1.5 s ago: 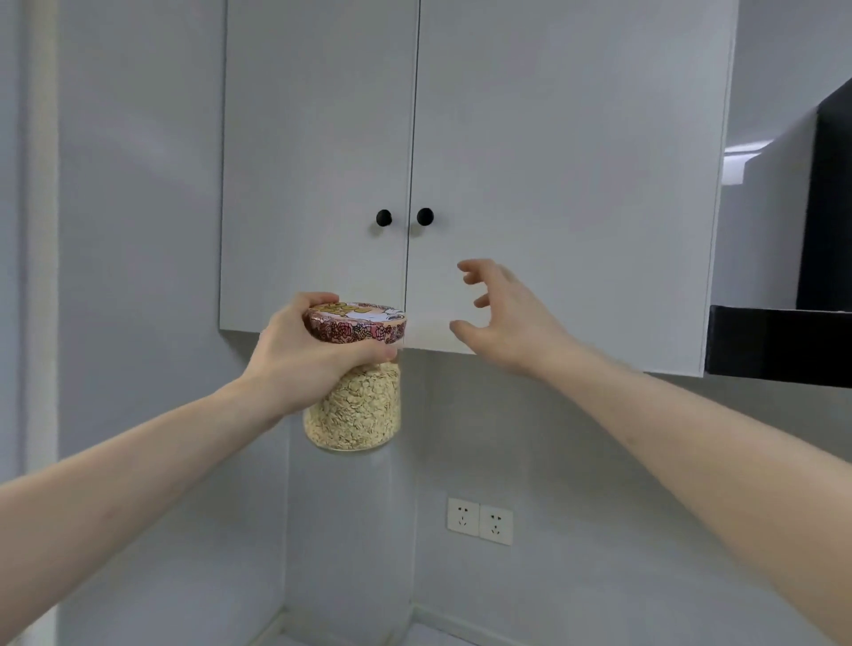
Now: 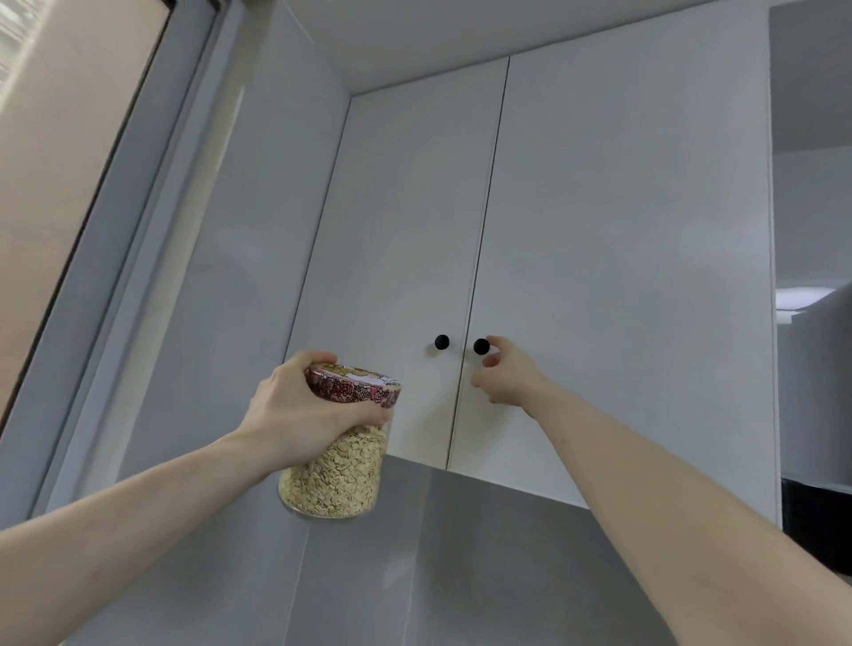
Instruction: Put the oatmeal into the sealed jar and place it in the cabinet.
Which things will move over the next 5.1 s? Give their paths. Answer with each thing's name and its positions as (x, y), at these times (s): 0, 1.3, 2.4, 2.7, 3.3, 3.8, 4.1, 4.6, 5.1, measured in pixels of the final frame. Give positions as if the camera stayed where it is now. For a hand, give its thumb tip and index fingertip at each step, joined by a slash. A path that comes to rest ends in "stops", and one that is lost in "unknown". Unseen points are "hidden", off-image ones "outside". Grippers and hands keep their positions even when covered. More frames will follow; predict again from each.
oatmeal jar with red patterned lid: (341, 442) (414, 505) (485, 422) (507, 427) (532, 428) (546, 427) (552, 429) (556, 430) (557, 434)
white cabinet door with black knob: (619, 273) (733, 236) outside stops
left hand: (388, 410)/(339, 353) (496, 460)/(412, 363) (529, 378)/(459, 349) (550, 387)/(486, 361) (568, 390)/(514, 372) (545, 412)/(525, 394) (540, 431)/(524, 410) (520, 456)/(517, 476) (513, 633)/(513, 554)
right hand: (478, 377)/(489, 342) (849, 281)/outside (513, 466)/(542, 412) (496, 470)/(539, 411) (527, 444)/(561, 407) (548, 462)/(562, 437) (566, 464)/(569, 443) (576, 468)/(568, 444) (552, 592)/(559, 536)

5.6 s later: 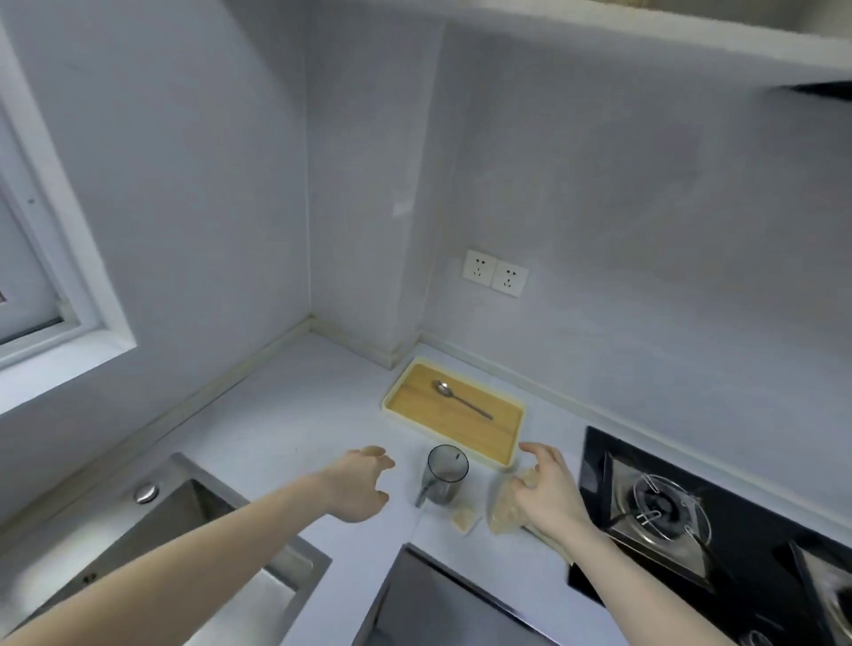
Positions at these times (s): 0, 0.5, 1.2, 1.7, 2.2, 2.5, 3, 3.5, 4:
clear zip bag of oatmeal: (509, 502) (525, 497) (515, 503) (509, 374) (549, 175) (542, 6) outside outside outside
left hand: (384, 488)/(390, 451) (328, 568)/(332, 537) (379, 493)/(394, 471) (493, 301)/(494, 290) (532, 63)/(514, 74) outside outside outside (582, 13)/(532, 15)
right hand: (517, 480)/(518, 448) (535, 516)/(561, 508) (537, 462)/(535, 475) (560, 313)/(549, 326) (632, 63)/(615, 93) outside outside outside outside

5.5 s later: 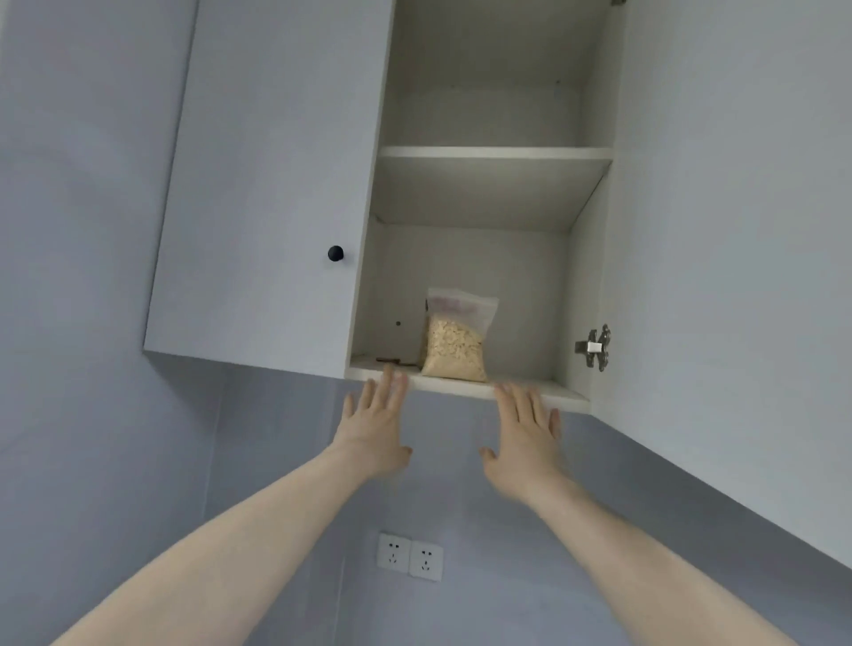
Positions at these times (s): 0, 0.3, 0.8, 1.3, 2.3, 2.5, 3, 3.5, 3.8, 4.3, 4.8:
clear zip bag of oatmeal: outside outside outside outside outside outside outside (423, 552) (435, 425) (463, 327) (499, 325)
left hand: (408, 446)/(402, 373) (385, 640)/(394, 542) outside outside outside outside outside (413, 450)/(408, 452) (433, 336)/(434, 341) (456, 269)/(426, 229) (441, 376)/(426, 346)
right hand: (484, 441)/(502, 381) (460, 638)/(465, 562) outside outside outside outside outside (482, 450)/(483, 462) (465, 404)/(466, 410) (461, 341)/(475, 347) (501, 333)/(519, 342)

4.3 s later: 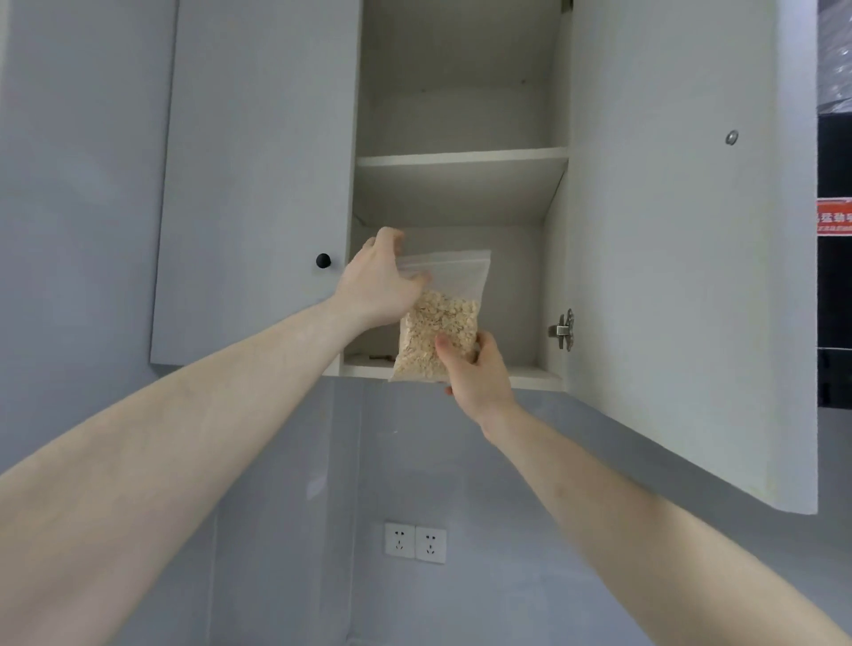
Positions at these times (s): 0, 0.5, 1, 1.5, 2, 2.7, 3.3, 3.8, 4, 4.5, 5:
white cabinet door with black knob: (692, 220) (692, 220) (692, 220) (692, 220) (692, 220) (692, 220) (692, 220) (608, 166) (586, 142) (487, 144) (458, 166)
clear zip bag of oatmeal: (441, 318) (478, 315) (486, 329) (482, 330) (480, 330) (490, 336) (490, 336) hidden hidden hidden hidden
left hand: (430, 268)/(401, 234) (426, 365)/(412, 339) (430, 378)/(405, 350) (430, 378)/(406, 350) (429, 375)/(403, 358) (398, 448)/(413, 377) (645, 348)/(621, 252) (784, 391)/(763, 245) (692, 383)/(693, 292) (398, 362)/(371, 346) (338, 348)/(317, 349)
right hand: (438, 331)/(452, 336) (479, 322)/(497, 329) (503, 342)/(511, 330) (491, 332)/(502, 335) (464, 367)/(497, 341) (452, 431)/(471, 388) (606, 551)/(584, 480) (828, 551)/(813, 432) (816, 541)/(799, 414) (656, 445)/(651, 355) (546, 402)/(543, 338)

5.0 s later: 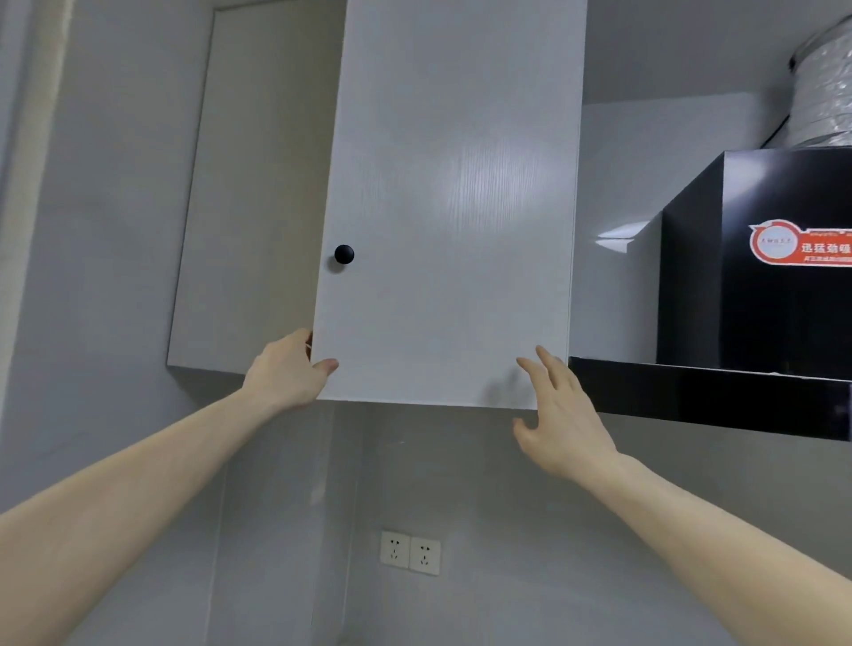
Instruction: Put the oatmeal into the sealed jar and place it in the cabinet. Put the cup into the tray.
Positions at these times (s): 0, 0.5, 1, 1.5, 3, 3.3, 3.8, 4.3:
white cabinet door with black knob: (453, 193) (461, 189) (464, 211) (460, 247) hidden hidden hidden hidden
left hand: (332, 359)/(313, 358) (368, 376)/(358, 313) (394, 380)/(368, 336) (386, 404)/(369, 346) outside outside unknown
right hand: (523, 417)/(523, 357) (483, 390)/(514, 327) (483, 394)/(510, 341) (484, 396)/(509, 344) outside outside outside unknown

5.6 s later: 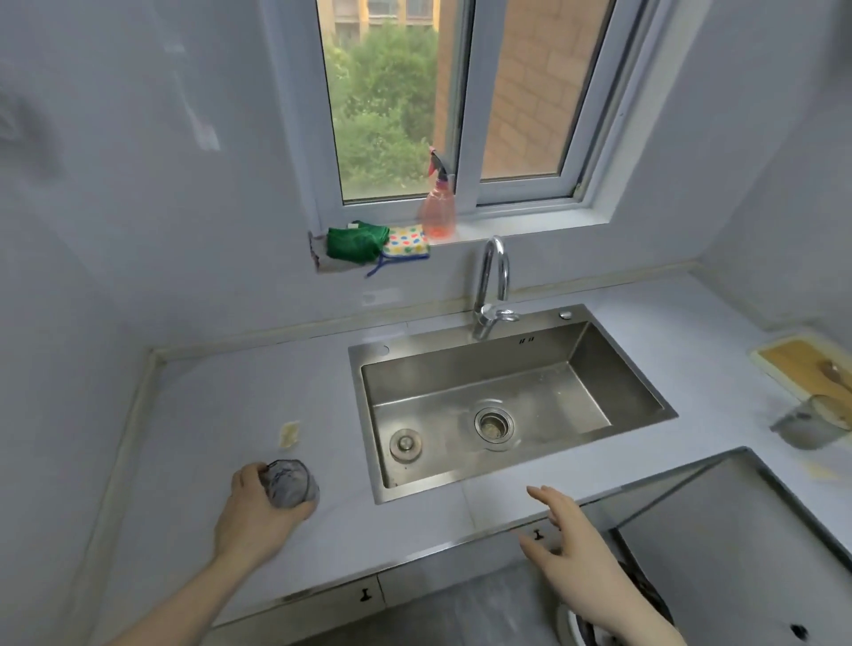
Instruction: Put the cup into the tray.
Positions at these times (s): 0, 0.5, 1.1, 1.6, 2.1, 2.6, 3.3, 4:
faceted gray glass cup: (289, 485) (570, 444) (794, 411) (822, 370) (808, 373) (818, 389) outside hidden
left hand: (322, 500)/(270, 473) (584, 479)/(540, 412) (777, 447)/(744, 383) (801, 404)/(777, 369) (783, 408)/(766, 377) (788, 421)/(768, 379) outside outside
right hand: (523, 543)/(525, 491) (731, 555)/(739, 506) outside outside outside outside outside unknown

